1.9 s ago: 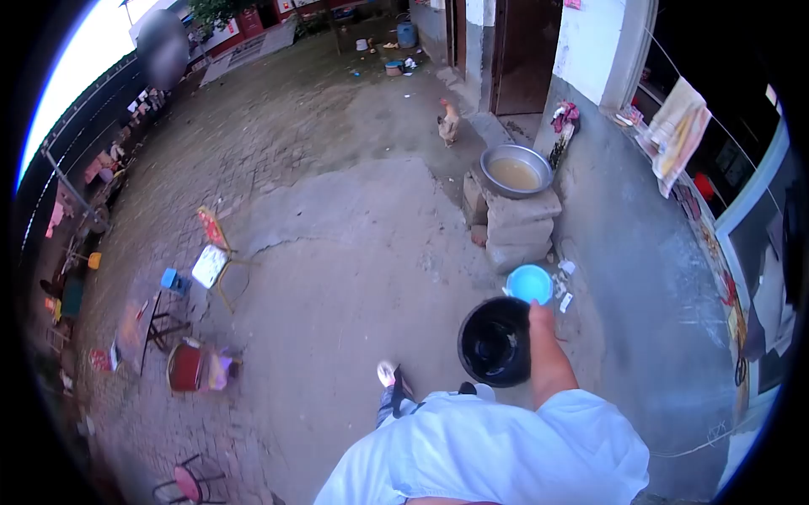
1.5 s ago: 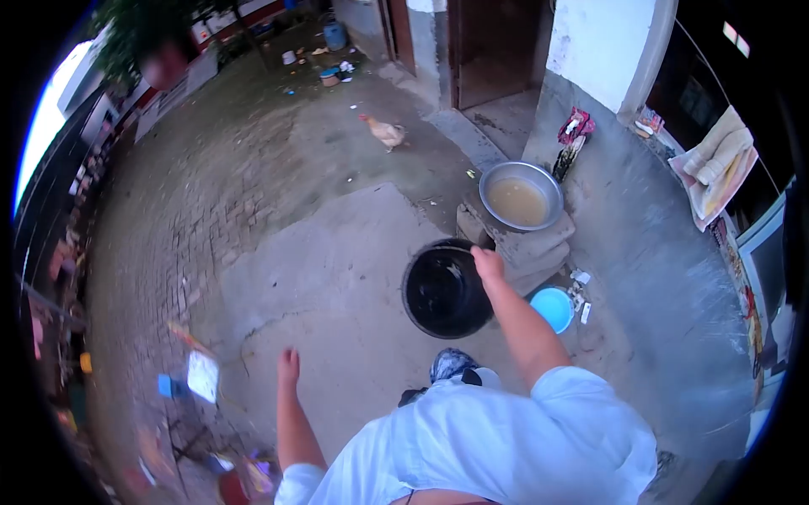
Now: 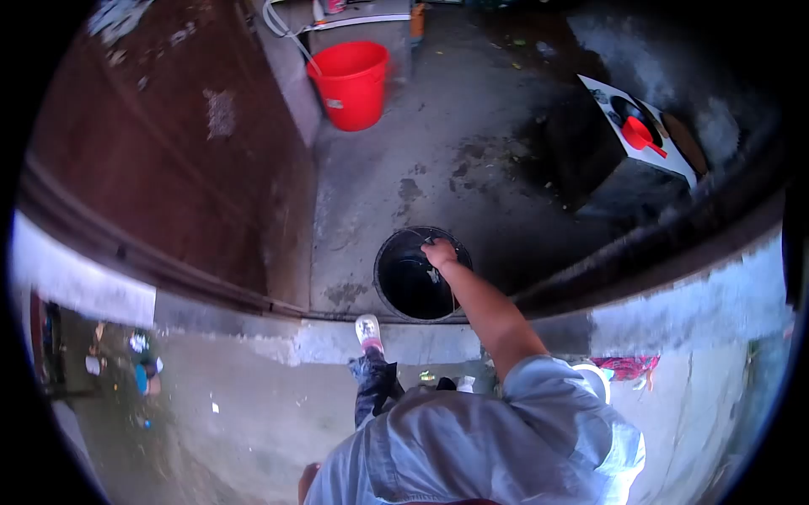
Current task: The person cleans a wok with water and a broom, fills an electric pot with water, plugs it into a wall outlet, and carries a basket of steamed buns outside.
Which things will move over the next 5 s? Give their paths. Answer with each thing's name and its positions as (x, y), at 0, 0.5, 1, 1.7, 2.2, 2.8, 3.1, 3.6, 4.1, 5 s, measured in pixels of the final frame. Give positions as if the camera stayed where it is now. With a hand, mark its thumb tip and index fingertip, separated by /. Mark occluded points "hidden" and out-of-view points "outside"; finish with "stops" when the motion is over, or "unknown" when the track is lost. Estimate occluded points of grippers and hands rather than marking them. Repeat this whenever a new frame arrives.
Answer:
black bucket: (421, 273) (476, 164) (540, 120) (562, 135) stops
red plastic water ladle: (638, 134) (638, 134) (638, 134) (638, 134) (638, 134) (639, 134) (636, 130) (604, 111) (596, 94) (590, 97)
left hand: (328, 450)/(327, 456) (331, 187)/(331, 192) (413, 158)/(407, 165) (476, 113)/(473, 117) (522, 136)/(517, 140) (541, 117)/(537, 120) (521, 136)/(518, 140) (591, 91)/(591, 93) (598, 87)/(594, 85) (586, 89)/(586, 90)
right hand: (422, 248)/(431, 246) (494, 141)/(498, 148) (548, 106)/(551, 114) (557, 135)/(558, 138) (556, 114)/(553, 118) (654, 146)/(657, 144) (637, 139)/(637, 141) (617, 120)/(615, 120) (614, 101)/(611, 102) (587, 104)/(585, 105)

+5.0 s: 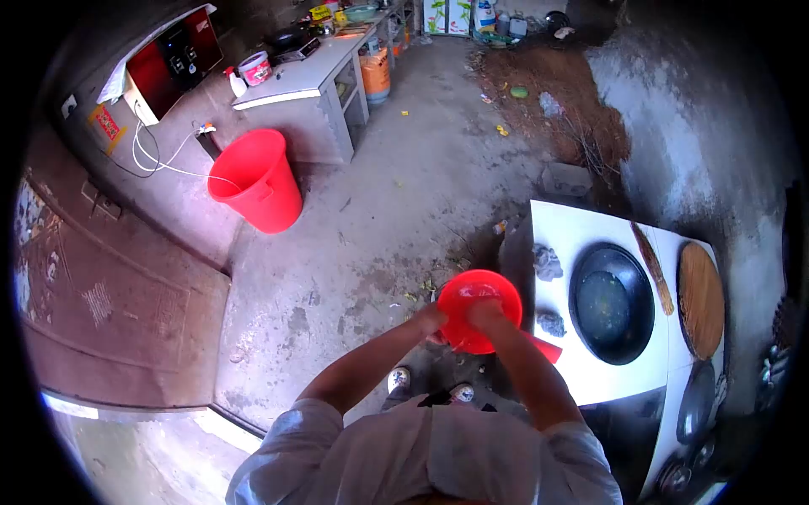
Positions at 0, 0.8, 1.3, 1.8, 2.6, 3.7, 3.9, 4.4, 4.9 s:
red plastic water ladle: (480, 309) (462, 300) (462, 308) (441, 303) (605, 292) (641, 296) (639, 298) (607, 305) (607, 304)
left hand: (447, 318)/(455, 314) (437, 306)/(442, 302) (441, 289)/(435, 292) (370, 328)/(371, 333) (416, 347)/(415, 351) (450, 387)/(444, 386) (443, 397)/(438, 398) (430, 417)/(423, 417) (404, 409)/(399, 410)
right hand: (470, 321)/(468, 319) (477, 306)/(482, 291) (482, 356)/(485, 339) (451, 345)/(448, 342) (600, 353)/(604, 340) (647, 334)/(650, 318) (642, 331)/(646, 318) (624, 337)/(621, 331) (624, 350)/(621, 335)

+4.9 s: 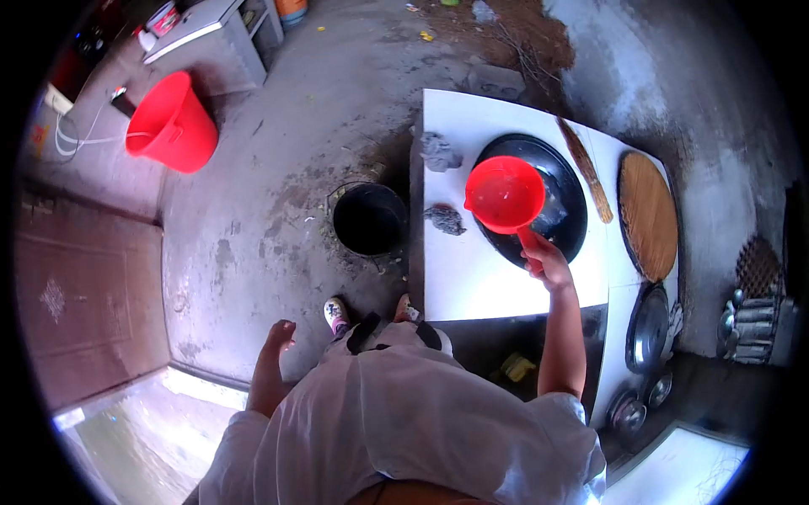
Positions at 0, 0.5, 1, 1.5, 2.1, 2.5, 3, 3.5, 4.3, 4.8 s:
red plastic water ladle: (506, 194) (441, 173) (405, 176) (557, 202) (517, 189) (509, 180) (446, 166) (443, 169) (526, 194) (503, 186)
left hand: (294, 323)/(293, 326) (273, 334)/(272, 334) (267, 340)/(266, 337) (300, 323)/(299, 324) (309, 336)/(305, 333) (299, 311)/(297, 312) (279, 324)/(277, 328) (295, 320)/(292, 320) (311, 343)/(307, 341) (306, 319)/(303, 319)
right hand: (527, 251)/(526, 233) (471, 226)/(473, 197) (449, 246)/(446, 217) (552, 237)/(561, 222) (534, 221)/(532, 220) (532, 227)/(528, 219) (468, 223)/(476, 196) (472, 248)/(481, 220) (532, 221)/(535, 217) (532, 231)/(529, 224)

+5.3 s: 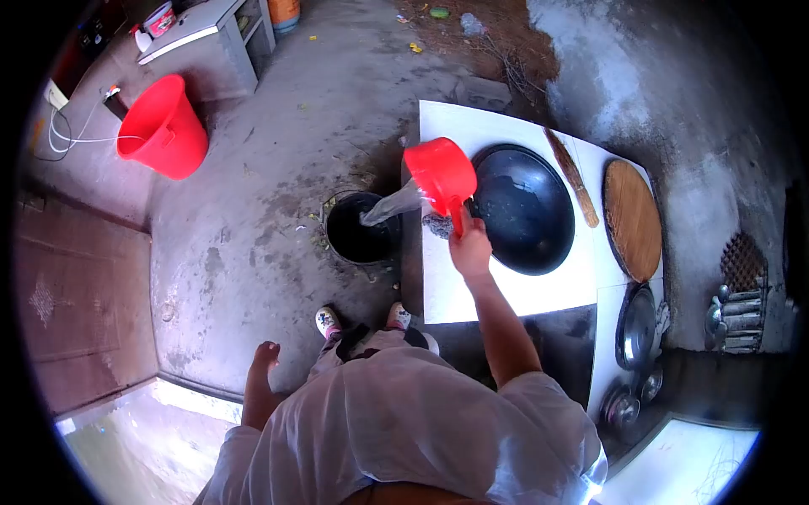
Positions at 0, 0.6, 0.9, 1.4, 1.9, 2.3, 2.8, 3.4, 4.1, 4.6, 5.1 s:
red plastic water ladle: (441, 173) (519, 187) (555, 206) (512, 197) (486, 185) (439, 183) (549, 202) (514, 208) (432, 203) (383, 218) (389, 210)
steel wool scourer: (437, 225) (437, 225) (437, 225) (455, 240) (463, 271) stops
straw pot broom: (571, 177) (571, 177) (571, 177) (571, 177) (571, 177) (571, 177) (571, 177) (571, 177) (571, 177) (572, 177) (537, 215)
left hand: (280, 355)/(276, 346) (302, 320)/(299, 321) (358, 286)/(352, 276) (450, 255)/(447, 234) (436, 289)/(431, 274) (325, 333)/(318, 333) (334, 332)/(326, 331) (355, 314)/(350, 310) (447, 243)/(444, 243) (404, 258)/(394, 255) (409, 255)/(396, 252)
right hand: (459, 233)/(465, 205) (521, 241)/(527, 232) (550, 237)/(555, 228) (536, 229)/(530, 226) (510, 235)/(513, 220) (468, 249)/(470, 225) (543, 241)/(553, 226) (539, 240)/(530, 237) (537, 241)/(535, 234) (583, 219)/(590, 214) (561, 254)/(562, 235)

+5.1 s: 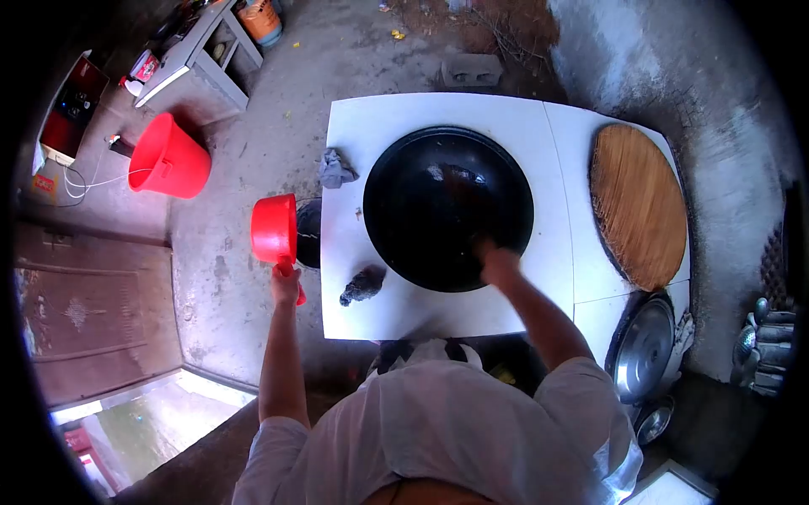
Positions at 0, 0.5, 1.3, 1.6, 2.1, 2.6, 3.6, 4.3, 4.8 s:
red plastic water ladle: (274, 230) (262, 253) (264, 265) (264, 270) (272, 253) (276, 241) (269, 235) (275, 236) (268, 235)
straw pot broom: (468, 212) (445, 220) (391, 187) (478, 191) (477, 211) (333, 254) (302, 275) (410, 255) (333, 262)
left hand: (297, 272)/(288, 268) (288, 291)/(278, 285) (287, 303)/(278, 296) (287, 304)/(279, 299) (292, 280)/(290, 276) (296, 269)/(291, 264) (285, 265)/(280, 254) (292, 272)/(281, 263) (284, 268)/(274, 261)
right hand: (492, 265)/(496, 238) (470, 268)/(475, 245) (414, 195)/(400, 177) (500, 220)/(508, 201) (497, 262)/(501, 241) (375, 311)/(383, 283) (328, 304)/(341, 283) (446, 288)/(450, 261) (378, 307)/(388, 275)

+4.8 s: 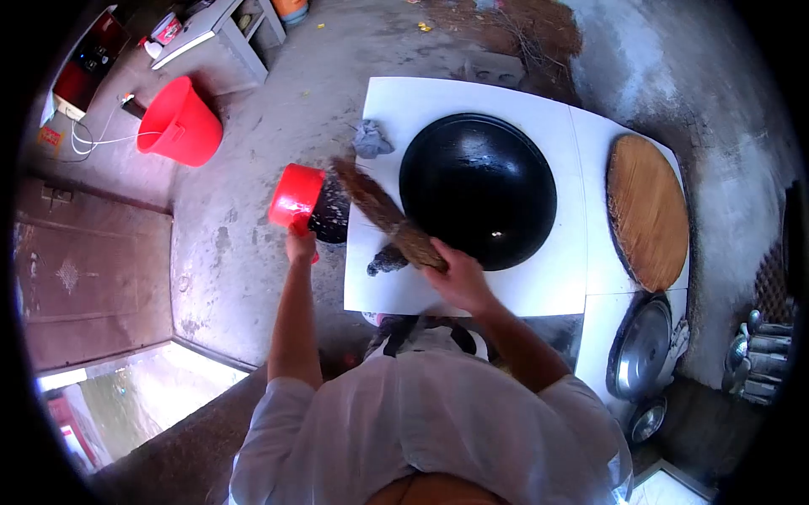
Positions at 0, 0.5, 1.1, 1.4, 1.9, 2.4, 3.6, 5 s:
red plastic water ladle: (297, 197) (293, 196) (292, 198) (292, 197) (260, 215) (163, 226) (157, 98) (137, 90)
straw pot broom: (389, 217) (367, 225) (498, 203) (422, 224) (383, 223) (272, 234) hidden hidden
left hand: (310, 233)/(299, 225) (305, 235)/(293, 223) (306, 238)/(292, 227) (311, 237)/(294, 229) (268, 251)/(273, 246) (170, 261)/(179, 253) (118, 137)/(119, 138) (131, 83)/(128, 88)
right hand: (426, 270)/(436, 239) (399, 266)/(409, 244) (505, 246)/(517, 227) (446, 265)/(454, 242) (441, 278)/(442, 250) (246, 253)/(249, 245) (158, 111)/(160, 113) (141, 90)/(143, 91)

